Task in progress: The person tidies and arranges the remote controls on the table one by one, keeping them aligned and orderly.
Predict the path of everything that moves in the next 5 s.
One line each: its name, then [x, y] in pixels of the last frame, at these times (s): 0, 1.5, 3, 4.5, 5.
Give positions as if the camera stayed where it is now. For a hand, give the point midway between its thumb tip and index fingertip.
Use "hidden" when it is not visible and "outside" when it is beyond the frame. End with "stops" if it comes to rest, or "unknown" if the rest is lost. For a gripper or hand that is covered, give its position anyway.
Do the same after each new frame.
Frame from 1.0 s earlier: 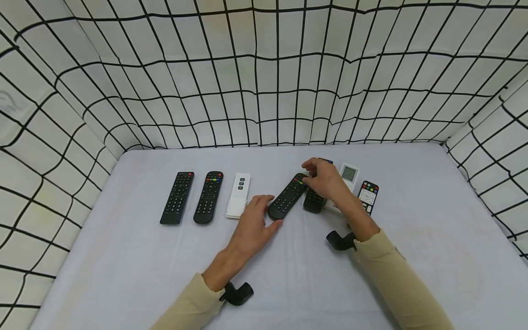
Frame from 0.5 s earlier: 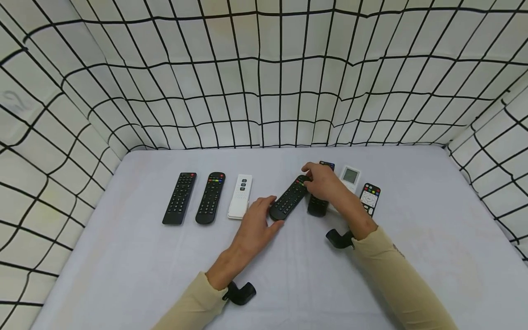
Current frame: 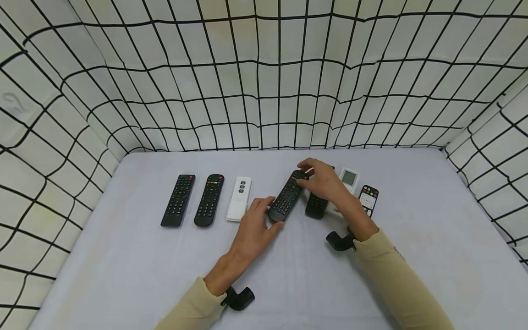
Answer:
black remote with rounded ends: [287, 196] [275, 198] [270, 202] stops
left hand: [269, 210] [262, 214] [261, 216] [269, 210] [283, 210]
right hand: [287, 174] [269, 178] [260, 181] [283, 170] [300, 166]

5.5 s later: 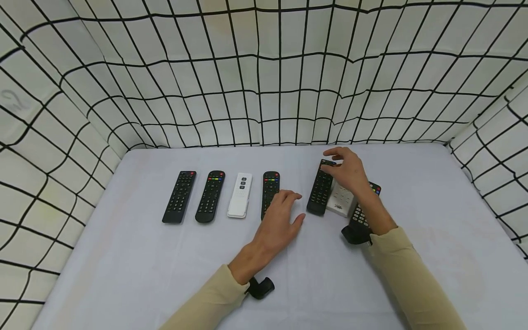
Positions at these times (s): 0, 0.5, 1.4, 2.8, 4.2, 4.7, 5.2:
long black rectangular remote: [322, 187] [322, 187] [322, 187] [321, 186] [311, 191] [307, 191] [302, 193]
left hand: [292, 206] [298, 204] [306, 204] [306, 203] [302, 209] [298, 210] [294, 211]
right hand: [313, 160] [317, 163] [315, 165] [314, 164] [298, 169] [294, 169] [288, 172]

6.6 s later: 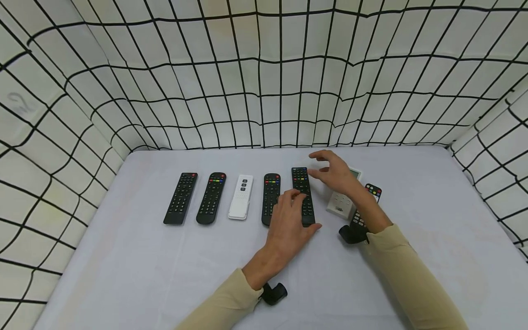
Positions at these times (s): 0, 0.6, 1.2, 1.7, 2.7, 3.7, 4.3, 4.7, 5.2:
left hand: [302, 210] [317, 206] [321, 206] [323, 207] [329, 209] [330, 206] stops
right hand: [300, 164] [319, 161] [332, 160] [339, 162] [343, 172] [342, 175] [342, 173] [341, 171] [337, 173]

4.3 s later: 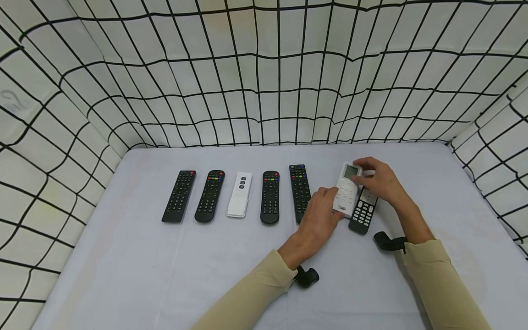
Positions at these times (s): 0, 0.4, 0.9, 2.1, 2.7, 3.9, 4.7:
white remote with LCD screen: [347, 189] [346, 188] [344, 189] [339, 191] [336, 190] stops
left hand: [331, 202] [331, 202] [332, 204] [329, 206] [326, 206] [324, 208] [341, 213]
right hand: [342, 170] [340, 169] [336, 170] [328, 172] [323, 172] [322, 174] [349, 167]

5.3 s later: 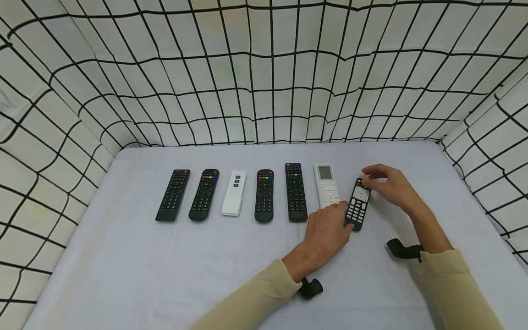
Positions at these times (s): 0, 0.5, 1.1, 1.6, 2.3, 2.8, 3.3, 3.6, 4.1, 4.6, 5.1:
black remote with white buttons: [358, 204] [358, 204] [360, 204] [364, 201] [368, 198] [367, 195] stops
left hand: [339, 215] [341, 224] [341, 223] [346, 219] [353, 212] [353, 208] [353, 207] stops

